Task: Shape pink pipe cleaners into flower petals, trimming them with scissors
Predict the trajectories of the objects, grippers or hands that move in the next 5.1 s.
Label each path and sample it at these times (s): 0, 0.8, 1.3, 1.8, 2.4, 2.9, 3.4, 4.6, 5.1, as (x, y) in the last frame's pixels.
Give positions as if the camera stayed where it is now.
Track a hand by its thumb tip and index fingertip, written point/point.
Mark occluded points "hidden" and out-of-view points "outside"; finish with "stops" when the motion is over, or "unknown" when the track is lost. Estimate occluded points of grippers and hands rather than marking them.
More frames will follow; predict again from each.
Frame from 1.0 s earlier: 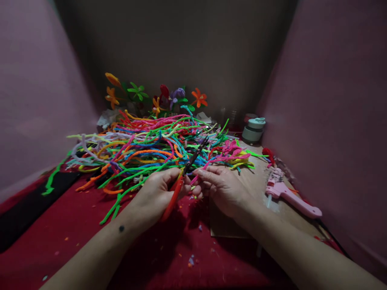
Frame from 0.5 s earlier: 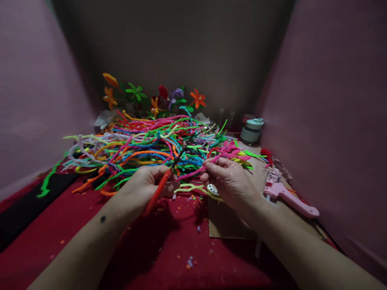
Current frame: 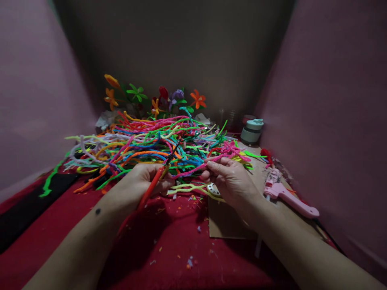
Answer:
red and yellow handled scissors: (161, 172) (186, 180) (183, 179) (183, 179) (182, 178) (183, 178) (159, 163) hidden (80, 209)
pink pipe cleaner: (203, 167) (210, 164) (209, 163) (209, 164) (209, 163) (209, 163) (202, 169) (199, 192) (194, 194)
left hand: (172, 185)/(168, 186) (171, 188)/(175, 189) (168, 187)/(171, 190) (168, 186)/(172, 188) (165, 184)/(170, 186) (166, 185)/(170, 188) (169, 169)/(165, 169) unknown
right hand: (208, 162)/(208, 163) (206, 170)/(207, 167) (210, 167)/(214, 167) (210, 168)/(211, 166) (209, 168)/(212, 167) (210, 169)/(213, 168) (208, 168)/(208, 168) (203, 177)/(203, 176) (197, 187)/(195, 188)

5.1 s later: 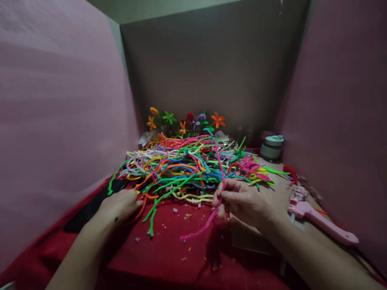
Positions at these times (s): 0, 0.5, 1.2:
red and yellow handled scissors: (139, 203) (142, 202) (149, 198)
pink pipe cleaner: (221, 198) (220, 200) (226, 184)
left hand: (146, 201)/(132, 211) (173, 185)/(174, 184) (214, 186)/(219, 187)
right hand: (223, 193)/(221, 194) (221, 198)/(218, 198) (231, 179)/(230, 177)

